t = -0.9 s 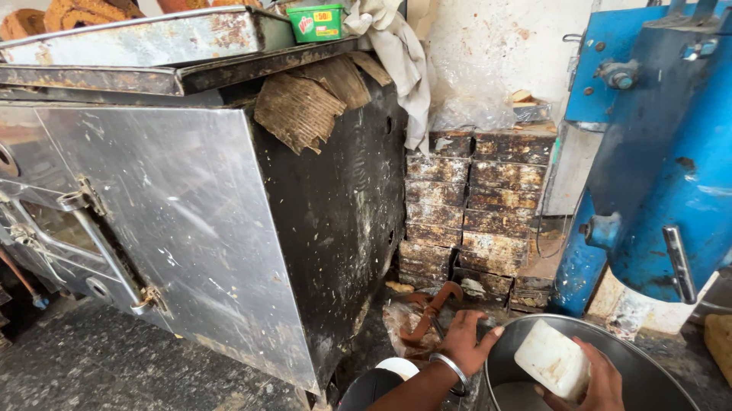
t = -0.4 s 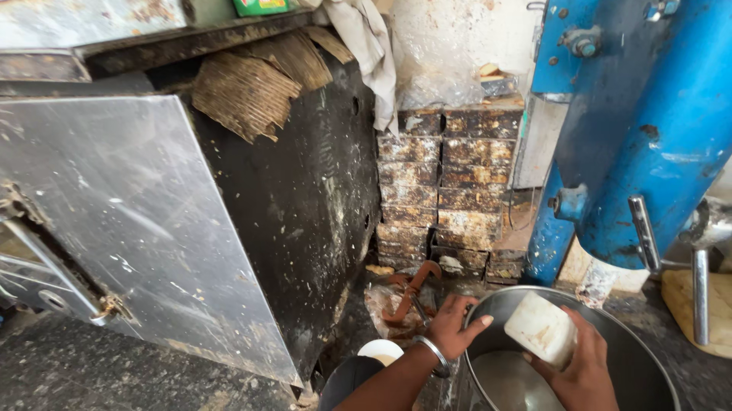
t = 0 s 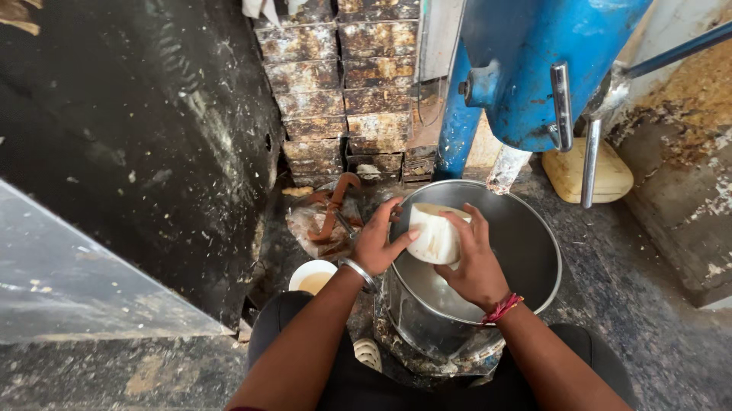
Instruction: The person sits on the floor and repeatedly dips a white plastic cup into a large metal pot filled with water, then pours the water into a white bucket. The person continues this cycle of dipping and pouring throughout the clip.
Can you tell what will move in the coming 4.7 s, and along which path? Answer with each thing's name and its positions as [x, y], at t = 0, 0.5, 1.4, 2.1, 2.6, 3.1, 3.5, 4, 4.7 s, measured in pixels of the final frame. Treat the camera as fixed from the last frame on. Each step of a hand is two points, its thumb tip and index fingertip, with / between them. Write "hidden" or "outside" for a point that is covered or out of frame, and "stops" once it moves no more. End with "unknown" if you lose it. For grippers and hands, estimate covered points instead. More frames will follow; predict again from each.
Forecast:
white plastic cup: [436, 234] [430, 228] [415, 234] outside hidden outside hidden hidden hidden
left hand: [422, 233]/[403, 195] [416, 223]/[391, 185] [422, 241]/[424, 203] outside unknown
right hand: [437, 269]/[447, 214] [425, 263]/[453, 204] [445, 234]/[474, 188] [438, 205]/[485, 163] [436, 203]/[475, 163] [444, 213]/[489, 174] [438, 242]/[463, 195] [465, 240]/[466, 249] [444, 236]/[445, 237]

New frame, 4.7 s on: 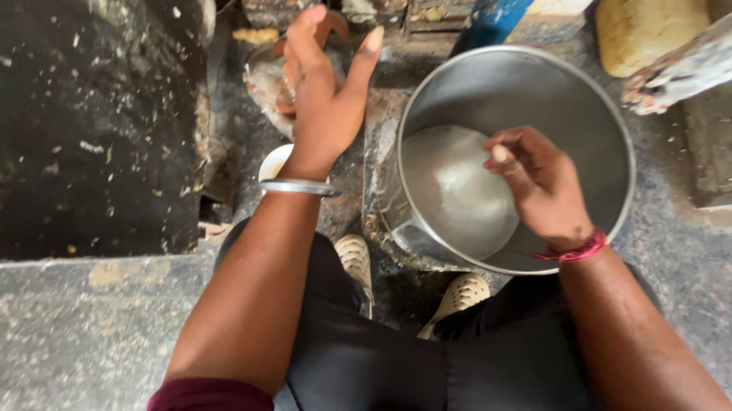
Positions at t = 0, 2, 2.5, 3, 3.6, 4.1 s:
right hand: [495, 153]/[491, 149] [489, 160]/[491, 150] [486, 161]/[488, 150] [493, 156]/[499, 136] [506, 149]/[528, 119] [504, 150]/[523, 116]

